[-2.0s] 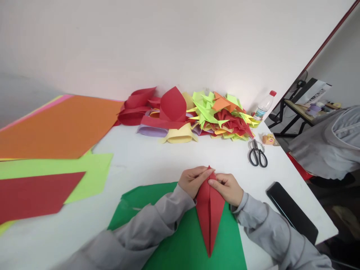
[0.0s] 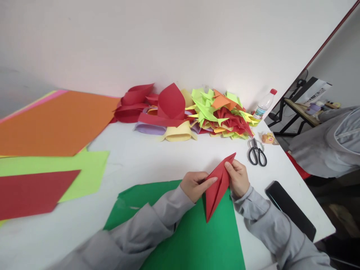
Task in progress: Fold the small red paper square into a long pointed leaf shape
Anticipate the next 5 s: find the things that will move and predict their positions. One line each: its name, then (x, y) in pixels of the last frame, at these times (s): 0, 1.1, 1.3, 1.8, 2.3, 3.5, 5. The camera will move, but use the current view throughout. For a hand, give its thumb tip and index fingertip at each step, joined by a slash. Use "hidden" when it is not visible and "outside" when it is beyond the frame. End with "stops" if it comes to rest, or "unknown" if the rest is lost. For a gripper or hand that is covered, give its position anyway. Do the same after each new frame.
red folded origami paper: (219, 184) (219, 184) (219, 185) (216, 190) (216, 191) (214, 194) (215, 181)
left hand: (217, 178)/(202, 192) (210, 174)/(204, 194) (212, 177)/(204, 196) (216, 185)/(207, 197) (218, 185)/(211, 195) (219, 189)/(211, 196) (213, 176)/(210, 180)
right hand: (226, 164)/(221, 164) (226, 162)/(221, 163) (226, 162)/(221, 164) (222, 167)/(217, 170) (220, 168)/(217, 173) (227, 164)/(221, 167) (215, 175)/(211, 174)

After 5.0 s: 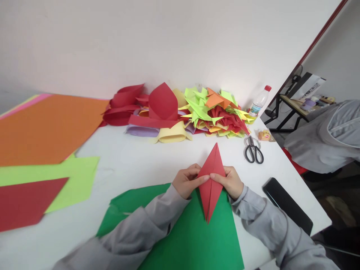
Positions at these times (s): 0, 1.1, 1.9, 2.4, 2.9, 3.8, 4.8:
red folded origami paper: (211, 181) (216, 179) (214, 181) (214, 183) (208, 178) (206, 190) (210, 217)
left hand: (209, 176)/(206, 181) (207, 173)/(198, 183) (210, 181)/(203, 184) (204, 169)/(203, 184) (206, 172)/(209, 171) (209, 176)/(211, 177) (214, 184)/(205, 196)
right hand: (211, 175)/(207, 174) (214, 176)/(210, 172) (212, 180)/(208, 176) (212, 181)/(207, 176) (213, 173)/(212, 181) (211, 176)/(213, 186) (213, 172)/(219, 185)

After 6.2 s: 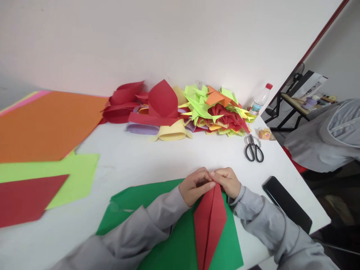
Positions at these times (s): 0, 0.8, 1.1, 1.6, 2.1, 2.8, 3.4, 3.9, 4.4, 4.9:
red folded origami paper: (210, 218) (212, 211) (218, 201) (217, 201) (207, 211) (209, 206) (212, 210) (212, 213) stops
left hand: (214, 182)/(209, 189) (213, 180)/(207, 189) (212, 181)/(206, 190) (211, 178)/(201, 189) (216, 192)/(204, 195) (213, 181)/(213, 186) (208, 171)/(203, 184) (208, 172)/(206, 183) (208, 173)/(206, 183) (210, 175)/(206, 183)
right hand: (210, 172)/(219, 186) (218, 163)/(224, 178) (225, 156)/(230, 169) (225, 155)/(230, 168) (219, 167)/(219, 179) (212, 176)/(217, 187) (208, 185)/(218, 188) (206, 180)/(216, 189) stops

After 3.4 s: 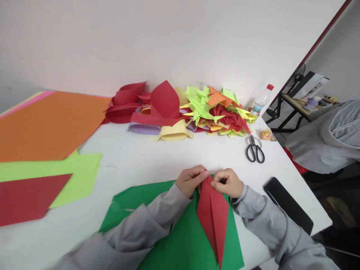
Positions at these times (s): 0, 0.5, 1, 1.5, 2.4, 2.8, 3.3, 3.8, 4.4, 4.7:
red folded origami paper: (213, 211) (213, 213) (217, 214) (215, 215) (212, 213) (210, 212) (207, 203) (202, 193) (202, 184) (202, 184)
left hand: (209, 172)/(204, 184) (210, 172)/(207, 183) (209, 173)/(207, 184) (211, 176)/(207, 183) (212, 177)/(205, 183) (213, 175)/(203, 186) (204, 167)/(198, 178) (194, 158)/(188, 170) (210, 180)/(205, 168) (211, 180)/(205, 167)
right hand: (209, 185)/(219, 189) (207, 180)/(217, 189) (207, 182)/(216, 190) (207, 182)/(217, 190) (207, 182)/(216, 190) (207, 182)/(216, 190) (207, 181)/(216, 189) (208, 180)/(216, 190) (213, 173)/(217, 186) (208, 179)/(213, 188)

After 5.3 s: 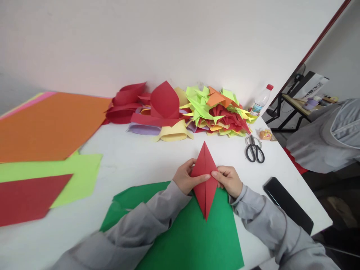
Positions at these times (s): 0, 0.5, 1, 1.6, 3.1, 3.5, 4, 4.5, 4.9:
red folded origami paper: (205, 178) (207, 176) (212, 172) (211, 172) (214, 203) (213, 206) (210, 215) (207, 218) (206, 221)
left hand: (211, 175)/(204, 165) (209, 173)/(202, 166) (205, 167)/(200, 168) (201, 162)/(201, 168) (214, 185)/(204, 194) (214, 184)/(205, 193) (213, 181)/(210, 190) (213, 181)/(213, 188) (212, 182)/(208, 190)
right hand: (212, 172)/(216, 184) (213, 170)/(214, 180) (215, 167)/(215, 173) (215, 168)/(213, 173) (218, 165)/(216, 174) (219, 164)/(216, 174) (212, 170)/(206, 179) (214, 169)/(211, 182) (213, 171)/(215, 185)

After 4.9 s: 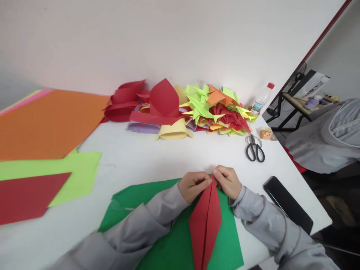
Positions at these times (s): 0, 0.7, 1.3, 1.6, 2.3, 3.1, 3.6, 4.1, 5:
red folded origami paper: (205, 220) (203, 222) (210, 211) (218, 202) (218, 197) (207, 210) (205, 204) (203, 198) (202, 181)
left hand: (212, 181)/(208, 189) (213, 180)/(206, 186) (213, 179)/(208, 187) (212, 181)/(208, 189) (212, 183)/(204, 192) (208, 169)/(204, 175) (209, 171)/(205, 178) (201, 162)/(199, 171) (208, 176)/(204, 172)
right hand: (212, 170)/(215, 184) (210, 173)/(216, 184) (218, 162)/(222, 173) (224, 157)/(228, 168) (225, 156)/(228, 166) (207, 179)/(212, 189) (208, 176)/(214, 187) (206, 180)/(214, 188) (212, 170)/(217, 183)

